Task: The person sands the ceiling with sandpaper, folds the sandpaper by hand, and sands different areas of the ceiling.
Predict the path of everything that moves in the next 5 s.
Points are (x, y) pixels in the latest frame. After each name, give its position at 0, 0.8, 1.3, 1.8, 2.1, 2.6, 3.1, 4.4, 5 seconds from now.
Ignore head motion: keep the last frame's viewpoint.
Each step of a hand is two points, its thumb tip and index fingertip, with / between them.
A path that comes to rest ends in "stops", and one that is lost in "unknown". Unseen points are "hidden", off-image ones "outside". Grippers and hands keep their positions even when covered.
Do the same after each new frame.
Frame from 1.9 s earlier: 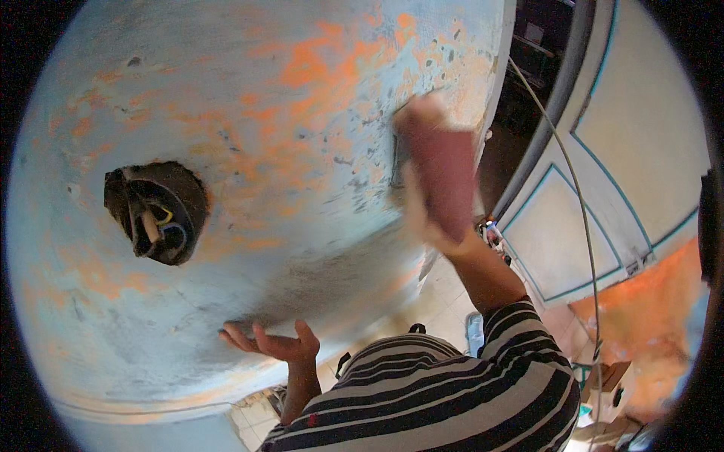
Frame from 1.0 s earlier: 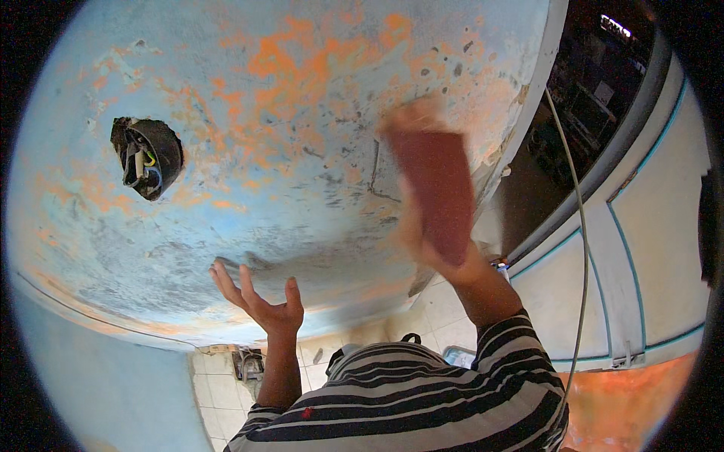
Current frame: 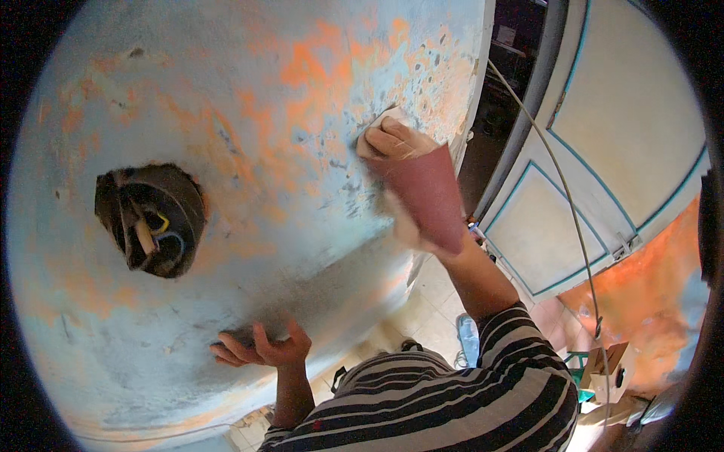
reddish-brown sandpaper sheet: (425, 190) (429, 179) (421, 180) (440, 158) (427, 176) (447, 164) (454, 154) (438, 171) (423, 184)
left hand: (291, 318)/(253, 321) (299, 312)/(283, 308) (306, 315)/(281, 306) (306, 314)/(280, 303) (307, 314)/(283, 305) (309, 315)/(288, 306) (307, 315)/(293, 307) (313, 310)/(299, 302) (314, 312)/(299, 301)
right hand: (377, 172)/(352, 148) (405, 142)/(390, 121) (393, 137)/(378, 113) (417, 127)/(401, 102) (407, 148)/(391, 127) (422, 148)/(406, 126) (429, 148)/(423, 120) (414, 173)/(402, 142) (406, 175)/(384, 153)

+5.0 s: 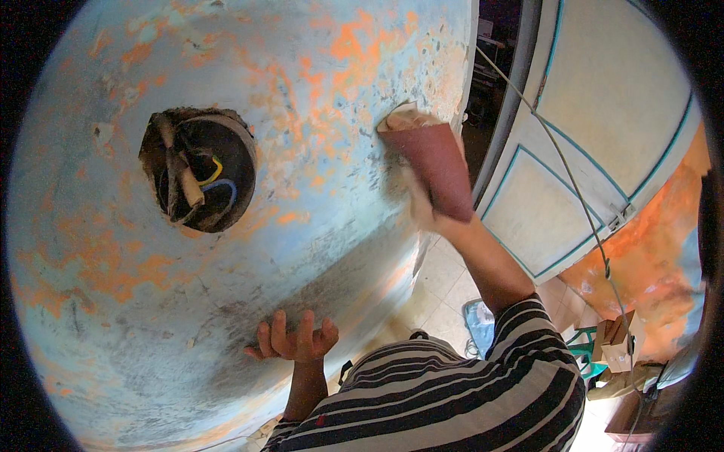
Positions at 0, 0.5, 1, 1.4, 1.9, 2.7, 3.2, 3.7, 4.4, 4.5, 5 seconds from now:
reddish-brown sandpaper sheet: (434, 164) (438, 166) (440, 157) (435, 164) (453, 162) (447, 153) (436, 129) (432, 128) (426, 136) (450, 134) (460, 120)
right hand: (414, 156)/(390, 134) (406, 165)/(400, 135) (413, 152)/(416, 125) (406, 159)/(408, 134) (432, 157)/(423, 141) (424, 146)/(415, 137) (408, 123)/(396, 101) (397, 125)/(399, 102) (400, 124)/(392, 91) (429, 125)/(426, 107) (430, 111)/(426, 88)

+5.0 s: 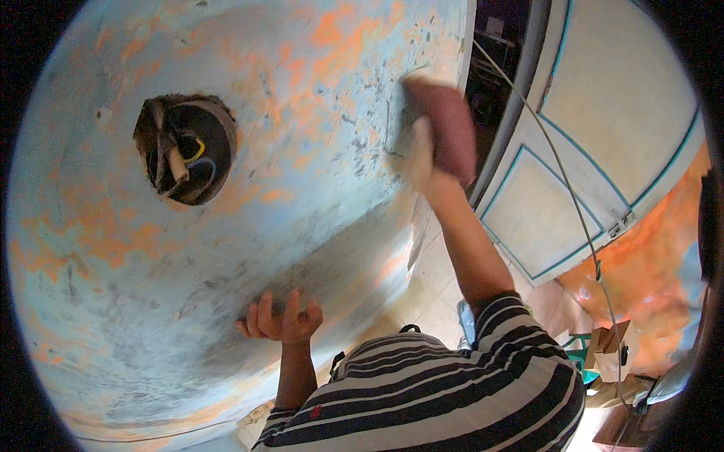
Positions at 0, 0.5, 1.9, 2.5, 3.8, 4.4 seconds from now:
reddish-brown sandpaper sheet: (446, 127) (460, 98) (421, 118) (408, 144) (418, 148) (397, 155)
left hand: (311, 300)/(294, 293) (336, 304)/(300, 303) (306, 312)/(279, 306) (312, 309)/(289, 303) (318, 316)/(305, 308) (312, 314)/(297, 306)
right hand: (415, 117)/(413, 93) (428, 97)/(425, 63) (378, 120)/(360, 91) (381, 135)/(353, 97) (367, 148)/(348, 101) (356, 152)/(338, 91)

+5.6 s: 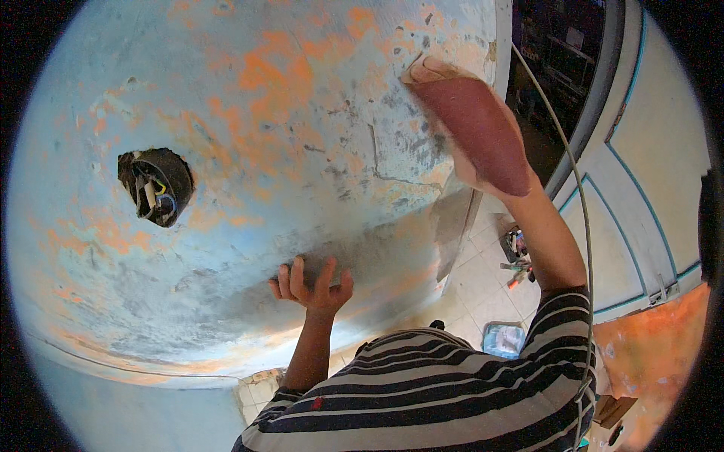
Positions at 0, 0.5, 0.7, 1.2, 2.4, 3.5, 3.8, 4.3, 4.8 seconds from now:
reddish-brown sandpaper sheet: (477, 128) (457, 143) (466, 133) (460, 138) (435, 142) (329, 242) (324, 292) (336, 299) (247, 296)
left hand: (344, 272)/(331, 262) (342, 270)/(331, 261) (340, 270)/(330, 260) (343, 269)/(332, 261) (342, 265)/(335, 255) (284, 326)/(250, 314) (270, 360)/(233, 346) (212, 369)/(181, 355) (220, 346)/(176, 337)
right hand: (435, 132)/(418, 98) (421, 143)/(395, 104) (422, 141)/(398, 102) (423, 137)/(411, 96) (415, 130)/(408, 94) (316, 229)/(304, 192) (352, 298)/(330, 254) (297, 285)/(305, 259) (237, 280)/(226, 253)

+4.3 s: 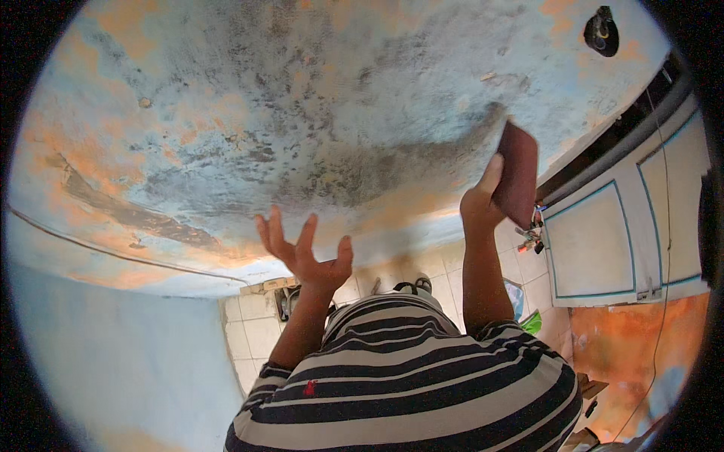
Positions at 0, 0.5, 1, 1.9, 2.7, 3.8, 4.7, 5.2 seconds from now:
reddish-brown sandpaper sheet: (517, 173) (437, 154) (426, 163) (437, 148) (428, 148) (416, 157) (409, 162) (427, 150)
left hand: (347, 236)/(312, 214) (328, 221)/(283, 200) (343, 221)/(296, 198) (340, 226)/(292, 204) (332, 228)/(284, 209) stops
right hand: (486, 156)/(492, 139) (429, 138)/(434, 109) (426, 140)/(429, 113) (394, 141)/(395, 105) (385, 147)/(380, 109) (376, 156)/(372, 122) (404, 147)/(404, 117) (426, 134)/(434, 110)

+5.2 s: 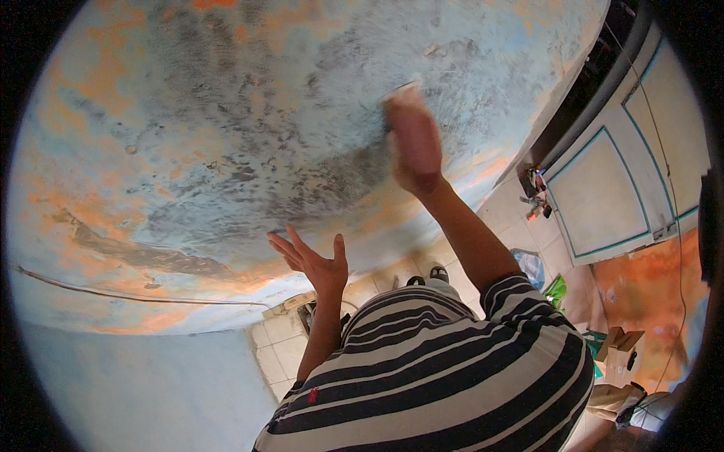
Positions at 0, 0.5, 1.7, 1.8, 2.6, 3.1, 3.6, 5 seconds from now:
reddish-brown sandpaper sheet: (416, 137) (448, 130) (494, 165) (492, 169) (424, 208) (318, 243) (283, 278) (349, 103)
left hand: (340, 236)/(288, 225) (340, 234)/(289, 224) (483, 197)/(476, 193) (484, 204)/(476, 198) (424, 239)/(406, 222) (303, 280)/(286, 267) (276, 315)/(267, 302) (267, 292)/(243, 276)
right hand: (411, 122)/(414, 96) (416, 130)/(416, 104) (508, 157)/(497, 142) (505, 161)/(491, 141) (439, 193)/(420, 168) (353, 261)/(338, 251) (309, 304)/(286, 276) (305, 115)/(281, 66)

